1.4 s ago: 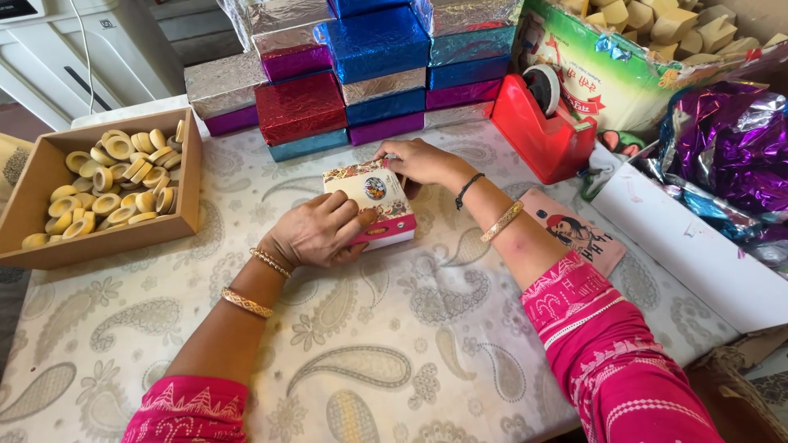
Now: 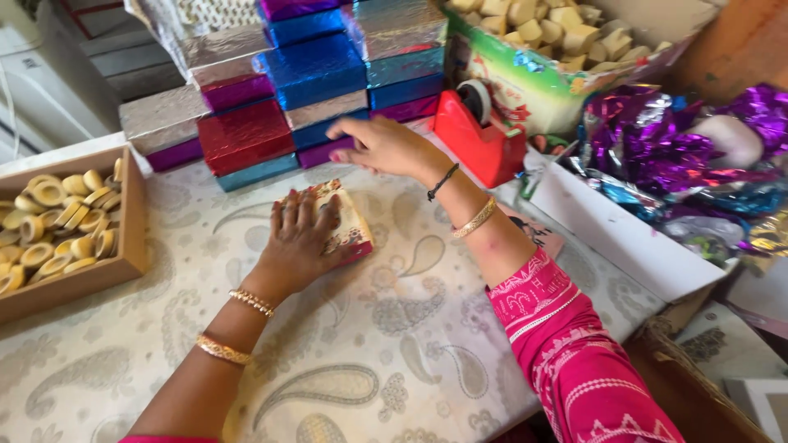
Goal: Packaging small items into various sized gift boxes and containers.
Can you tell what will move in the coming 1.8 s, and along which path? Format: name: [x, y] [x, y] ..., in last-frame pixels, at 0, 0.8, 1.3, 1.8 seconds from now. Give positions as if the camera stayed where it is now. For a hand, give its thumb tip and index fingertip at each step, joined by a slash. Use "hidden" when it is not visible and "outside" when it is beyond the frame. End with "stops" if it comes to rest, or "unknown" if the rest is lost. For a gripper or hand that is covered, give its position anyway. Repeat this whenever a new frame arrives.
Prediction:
cream and red patterned gift box: [327, 225] [343, 226] [371, 225] [371, 225]
white rounded stone: [729, 140] [729, 140] [704, 131] [706, 129]
left hand: [350, 249]/[333, 194] [346, 243]/[340, 195] [409, 229]/[398, 199] [667, 214]/[695, 177]
right hand: [332, 158]/[332, 137] [779, 38]/[780, 38] [685, 160]/[682, 116] [683, 152]/[689, 111]

